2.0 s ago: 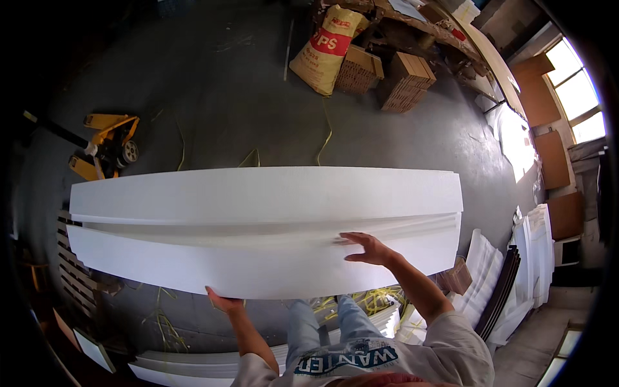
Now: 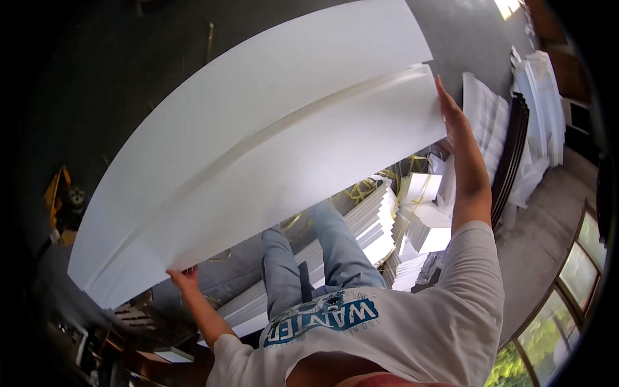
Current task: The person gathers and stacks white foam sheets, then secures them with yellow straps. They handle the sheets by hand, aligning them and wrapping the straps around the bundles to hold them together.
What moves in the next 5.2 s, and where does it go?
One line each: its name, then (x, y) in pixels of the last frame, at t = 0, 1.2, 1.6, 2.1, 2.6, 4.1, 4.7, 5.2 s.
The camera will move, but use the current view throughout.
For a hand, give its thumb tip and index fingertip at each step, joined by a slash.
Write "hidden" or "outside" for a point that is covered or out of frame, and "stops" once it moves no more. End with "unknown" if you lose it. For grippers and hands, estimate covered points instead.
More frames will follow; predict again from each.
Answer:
bundle of white foam sheets: (280, 184) (124, 228) stops
bundle of white foam sheets: (309, 266) (309, 266) (309, 266) (309, 266) (309, 266) (269, 327) (170, 330) (262, 357)
left hand: (164, 260)/(177, 249) (140, 270)/(159, 265) (134, 261)/(146, 259) (207, 296)/(217, 293) (334, 282)/(355, 277) (292, 342)/(295, 329) (294, 294)/(301, 277) (243, 336)/(241, 314)
right hand: (442, 81)/(426, 88) (84, 221)/(71, 214) (90, 221)/(84, 202) (120, 280)/(114, 279) (262, 265)/(258, 257) (250, 352)/(243, 344) (177, 361)/(157, 369) unknown

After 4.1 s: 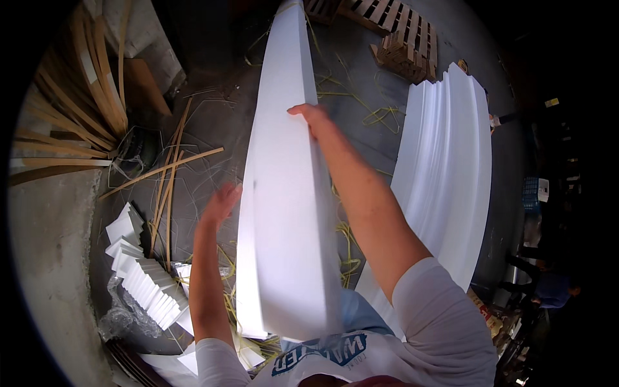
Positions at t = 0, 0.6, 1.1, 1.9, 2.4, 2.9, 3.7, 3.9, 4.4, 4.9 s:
bundle of white foam sheets: (287, 184) (466, 238) (459, 366) (451, 295) (449, 265) (454, 307) (444, 313) (469, 282) (468, 273) (468, 273)
left hand: (242, 189)/(234, 190) (335, 293)/(324, 293) (402, 269)/(405, 283) (461, 235)/(455, 238) (466, 208)/(458, 211) (485, 237)/(478, 240) (485, 231)/(476, 232) (484, 217)/(474, 217) (393, 244)/(381, 236) (268, 276)/(253, 286)
right hand: (291, 113)/(299, 112) (486, 298)/(507, 266) outside outside/(433, 365) (432, 351)/(435, 331) (440, 353)/(450, 346) (445, 336)/(453, 338) (437, 350)/(449, 353) (427, 346)/(443, 342) (412, 272)/(415, 265)

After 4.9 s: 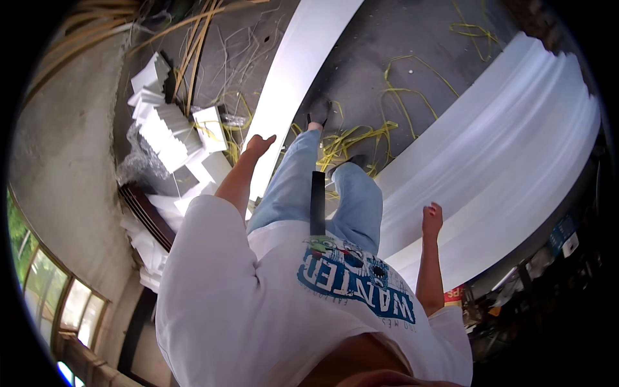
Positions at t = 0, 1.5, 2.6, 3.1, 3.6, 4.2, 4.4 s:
bundle of white foam sheets: (290, 77) outside (245, 141) (185, 214) hidden hidden hidden
left hand: (275, 137)/(260, 143) (254, 47)/(267, 42) (183, 240)/(190, 213) (143, 260)/(150, 222) (138, 145)/(166, 73) unknown
right hand: (423, 208)/(430, 203) (324, 20)/(340, 7) (231, 235)/(255, 192) (195, 294)/(219, 224) (250, 302)/(416, 181) unknown

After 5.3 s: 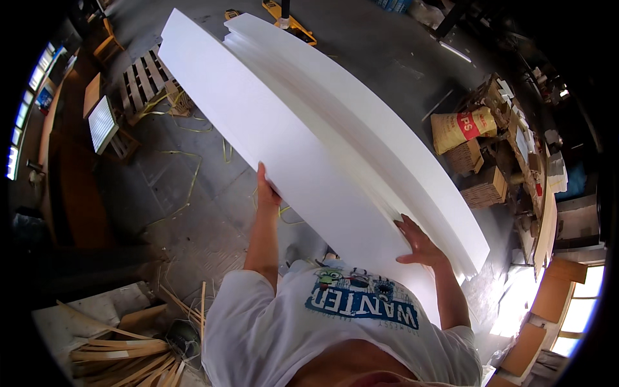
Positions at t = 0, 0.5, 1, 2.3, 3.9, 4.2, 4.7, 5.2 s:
bundle of white foam sheets: (379, 131) (379, 131) (379, 131) (379, 131) (331, 92) hidden hidden hidden
bundle of white foam sheets: (309, 189) (384, 198) (384, 196) (276, 91) (257, 76) (280, 66) (280, 75) (280, 75)
left hand: (261, 161)/(278, 154) (314, 147)/(321, 147) (311, 135)/(313, 138) (227, 110)/(217, 107) (227, 72)/(230, 80) (239, 56)/(234, 79) (229, 109)/(232, 114) (239, 145)/(237, 145)
right hand: (402, 262)/(401, 221) (417, 219)/(424, 206) (411, 212)/(420, 202) (292, 98)/(292, 80) (288, 33)/(300, 38) (282, 35)/(289, 42) (243, 43)/(248, 33) (237, 50)/(240, 43)

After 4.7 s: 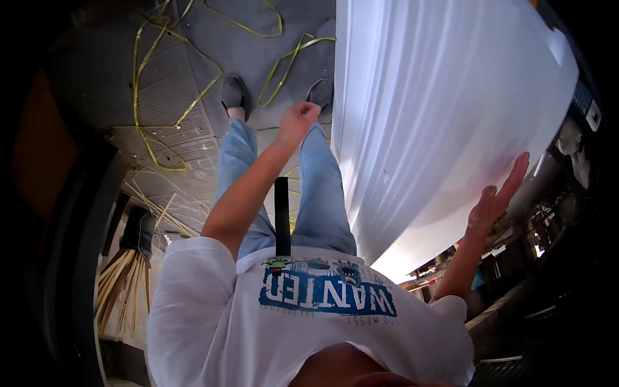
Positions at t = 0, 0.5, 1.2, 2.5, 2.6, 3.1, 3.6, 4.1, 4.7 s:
yellow plastic strap: (287, 66) (287, 66) (473, 147) (506, 129) (507, 123) (507, 142) (493, 129) (479, 117) (460, 102)
left hand: (319, 109)/(318, 108) (289, 82)/(286, 79) (488, 180)/(456, 194) (519, 146)/(521, 146) (520, 141)/(521, 141) (522, 146)/(522, 145) (523, 156)/(521, 154) (522, 165)/(525, 157) (525, 168)/(526, 161)
right hand: (491, 173)/(524, 158) (475, 132)/(501, 104) (464, 153)/(497, 135) (513, 204)/(518, 205) (505, 184)/(506, 182) (462, 128)/(461, 123) (437, 86)/(440, 89) (427, 83)/(430, 84) (417, 81)/(421, 81)

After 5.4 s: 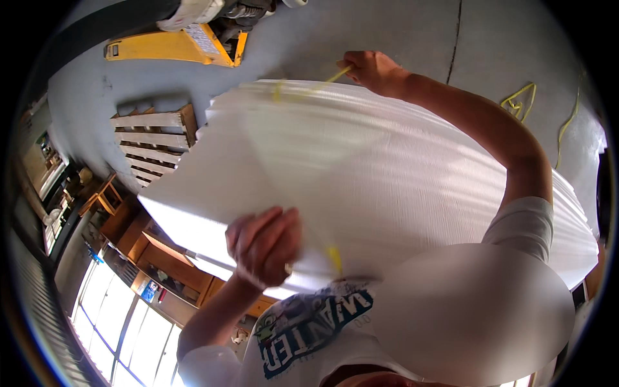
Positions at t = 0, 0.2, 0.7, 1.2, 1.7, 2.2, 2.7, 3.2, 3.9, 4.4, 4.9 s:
yellow plastic strap: (334, 77) (307, 247) (330, 206) (296, 336) (315, 313) (355, 334) (362, 269) (372, 253) (365, 246) (352, 263) (347, 274)
left hand: (297, 240)/(295, 230) (292, 233)/(293, 223) (295, 217)/(293, 213) (292, 353)/(306, 362) outside outside/(386, 349) (467, 149)/(414, 153) (384, 86)/(367, 65) (374, 84)/(355, 62) (373, 112)/(363, 87) (377, 112)/(366, 87)
right hand: (346, 73)/(347, 68) (356, 91)/(357, 85) (376, 164)/(371, 159) (373, 154)/(367, 145) (375, 199)/(373, 194) (368, 269)/(368, 269) (399, 286)/(371, 279) (371, 276)/(380, 270) (367, 282)/(373, 269) (359, 294)/(377, 287) (361, 309)/(371, 294)

